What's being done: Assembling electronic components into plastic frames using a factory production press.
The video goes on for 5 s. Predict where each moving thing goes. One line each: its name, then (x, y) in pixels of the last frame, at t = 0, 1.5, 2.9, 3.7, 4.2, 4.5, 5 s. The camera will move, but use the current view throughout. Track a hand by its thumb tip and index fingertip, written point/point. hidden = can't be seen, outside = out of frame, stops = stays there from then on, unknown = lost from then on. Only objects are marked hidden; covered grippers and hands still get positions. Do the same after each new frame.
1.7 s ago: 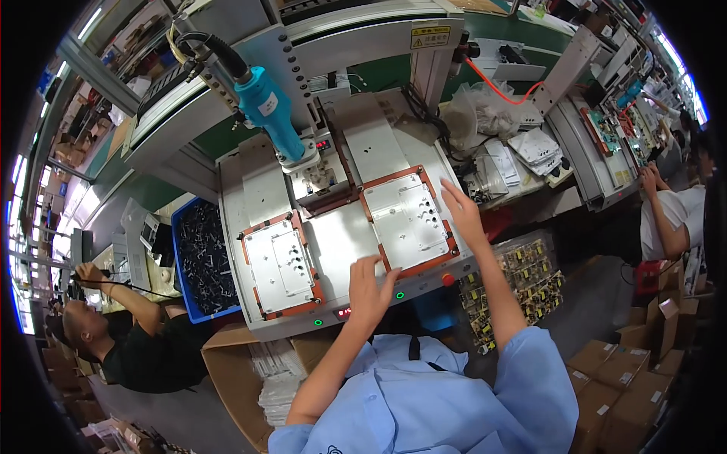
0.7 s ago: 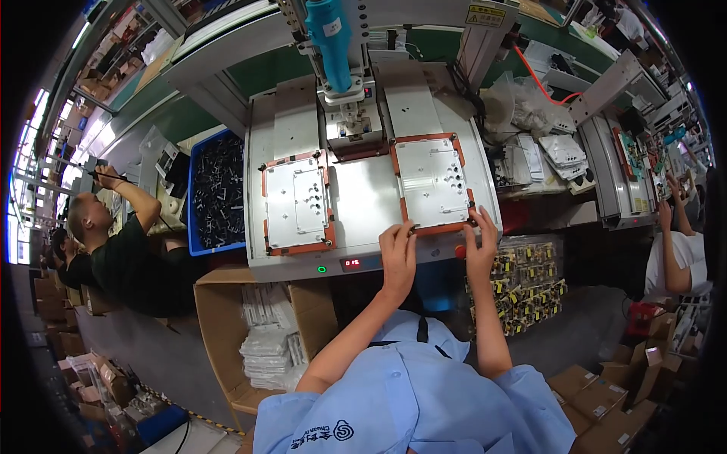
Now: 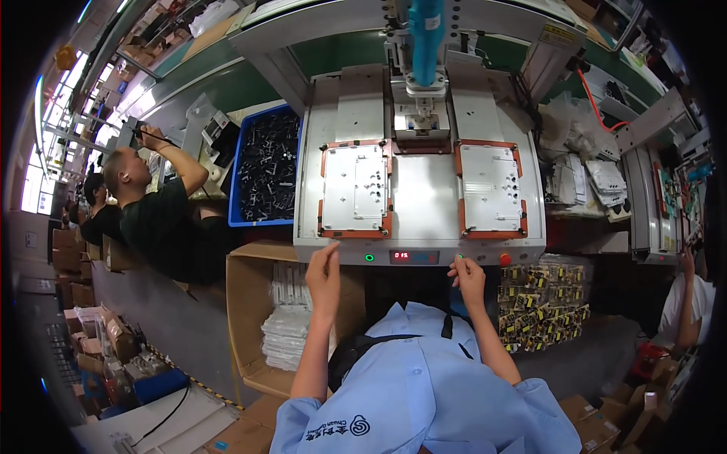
white panel with cover plate: (354, 188) (354, 188) (610, 196) (607, 178) stops
white ribbed panel: hidden hidden hidden (319, 297) (347, 286) (343, 286) (291, 297)
left hand: (336, 255)/(338, 244) (327, 217)/(323, 210) (284, 266)/(291, 264) (319, 313)/(309, 310) (346, 299)/(345, 310) (339, 302)/(342, 309) (292, 315)/(292, 310)
right hand: (458, 257)/(453, 267) (391, 142)/(405, 153) (606, 202)/(601, 200) (580, 177)/(580, 169) (297, 191)/(298, 187) (289, 203)/(283, 201) (264, 208)/(262, 201)

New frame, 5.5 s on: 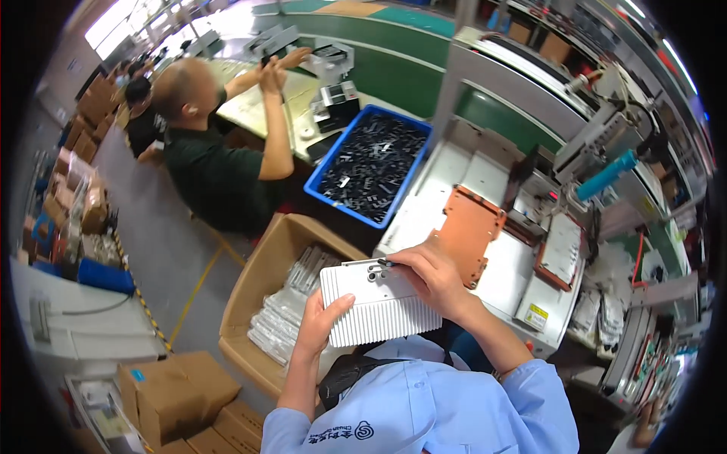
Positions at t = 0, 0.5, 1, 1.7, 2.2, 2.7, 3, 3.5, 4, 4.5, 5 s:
white ribbed panel: (378, 302) (460, 330) (442, 309) (466, 311) (462, 299) (460, 297) (481, 310) (470, 332) (471, 336) (472, 330) (485, 262)
small black plastic insert: (383, 263) (564, 280) (470, 283) (473, 280) (462, 268) (462, 265) (492, 285) hidden hidden hidden hidden
flat white cover plate: hidden hidden hidden (594, 310) (594, 310) (605, 324) (624, 305) (519, 326) (504, 328) (495, 326) (503, 270)
left hand: (350, 298)/(352, 281) (413, 354)/(422, 344) (423, 300)/(421, 283) (444, 295)/(444, 274) (444, 277)/(436, 260) (435, 269)/(430, 260) (466, 278)/(462, 263) (475, 292)/(475, 280) (475, 308)/(476, 290) (474, 316)/(477, 291) (459, 295)/(483, 295)
right hand: (399, 270)/(396, 257) (555, 287)/(567, 276) (482, 295)/(488, 282) (553, 297)/(569, 276) (571, 323)/(572, 326) (595, 327)/(593, 329) (601, 317)/(605, 313) (506, 317)/(506, 309) (499, 322)/(492, 313) (492, 341)/(494, 321) (523, 272)/(504, 266)

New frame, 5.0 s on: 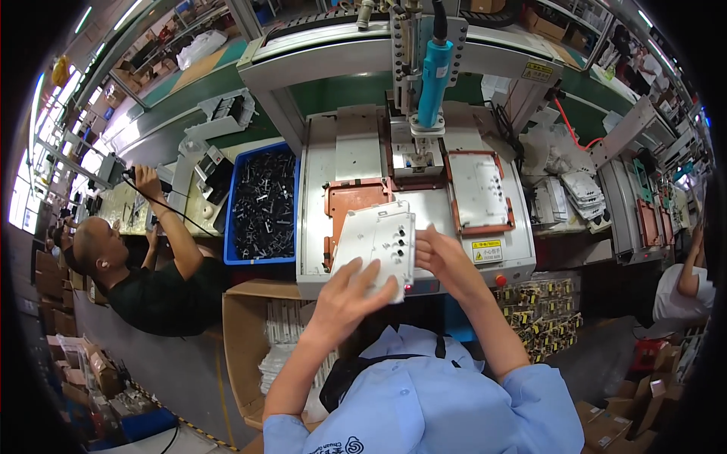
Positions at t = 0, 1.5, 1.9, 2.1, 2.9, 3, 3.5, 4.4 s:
white ribbed panel: (374, 250) (358, 226) stops
flat white cover plate: (392, 249) (371, 222) stops
left hand: (371, 293)/(389, 282) (379, 254)/(375, 228) (338, 261)/(325, 253) (340, 263)/(328, 257) (318, 265)/(317, 260) (317, 265)/(315, 258) unknown
right hand: (423, 233)/(404, 237) (387, 186)/(384, 178) (384, 185)/(384, 178) (390, 194)/(394, 179) (377, 263)/(377, 257) (379, 265)/(379, 257) (411, 310)/(407, 304) (490, 275)/(492, 265)

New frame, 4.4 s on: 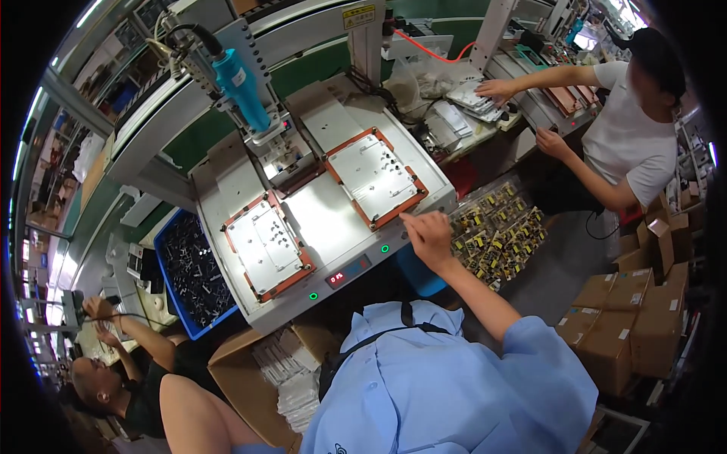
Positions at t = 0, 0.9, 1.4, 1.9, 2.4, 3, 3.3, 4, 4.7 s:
white panel with cover plate: (375, 177) (375, 177) (375, 177) (375, 177) (375, 177) (375, 177) (375, 177) (372, 149) (481, 100)
right hand: (411, 223)/(407, 213) (399, 163)/(406, 159) (397, 166)/(405, 160) (407, 188)/(413, 174) (372, 228)/(373, 215) (369, 132)/(374, 135) (388, 172)/(399, 166) (390, 156)/(397, 140) (481, 109)/(488, 112)

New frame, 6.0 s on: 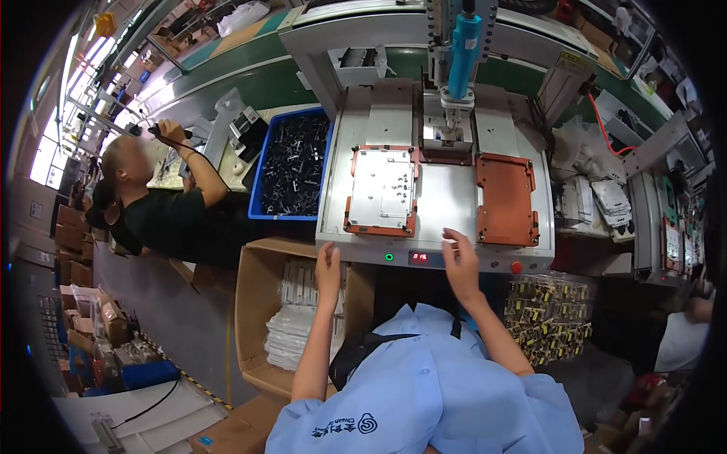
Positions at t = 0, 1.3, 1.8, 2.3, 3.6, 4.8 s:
white ribbed panel: hidden (334, 287) (334, 287) (334, 287) (320, 297) (299, 236)
left hand: (336, 251)/(333, 243) (390, 286)/(393, 259) (392, 286)/(391, 260) (319, 304)/(319, 304) (312, 310)/(314, 308) (334, 218)/(373, 220)
right hand: (447, 244)/(447, 234) (419, 273)/(419, 268) (417, 274)/(416, 268) (490, 279)/(487, 275) (575, 256)/(575, 257) (560, 205)/(562, 205)

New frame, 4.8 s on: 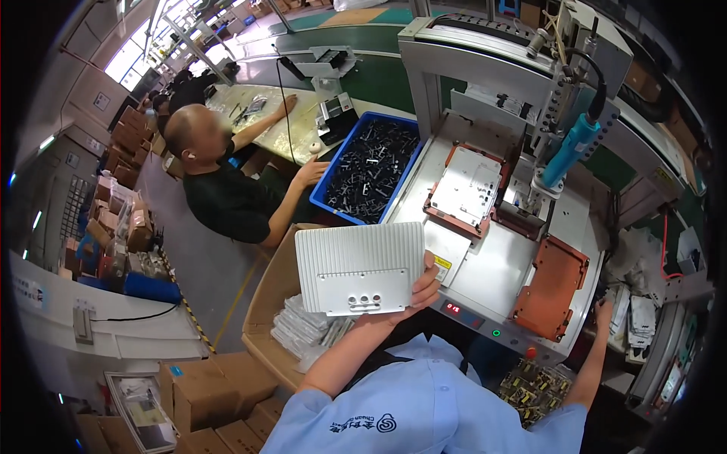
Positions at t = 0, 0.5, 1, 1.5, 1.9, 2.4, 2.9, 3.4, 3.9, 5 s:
white ribbed panel: (360, 268) (366, 286) (353, 279) (350, 279) (376, 280) (386, 282) (460, 319) (496, 294) (510, 305) (524, 287)
small black plastic insert: hidden hidden hidden (379, 299) (382, 308) (415, 310) (448, 310) (498, 292) (473, 296) (507, 288)
flat white cover plate: hidden hidden hidden hidden hidden hidden (607, 308) (607, 308) (607, 308) (581, 295)
left hand: (394, 247)/(429, 265) (404, 252)/(441, 274) (396, 255)/(421, 263) (393, 264)/(418, 272) (404, 265)/(433, 272) (419, 242)/(440, 245) (432, 238)/(460, 233) (428, 256)/(440, 245) (445, 288)/(448, 268) (470, 283)/(471, 266)
right hand: (595, 303)/(597, 303) (619, 290)/(623, 285) (464, 282)/(458, 267) (392, 302)/(383, 292) (396, 323)/(380, 308) (392, 332)/(395, 306) (453, 313)/(448, 296) (494, 305)/(498, 292) (624, 310)/(625, 309) (586, 320)/(583, 310)

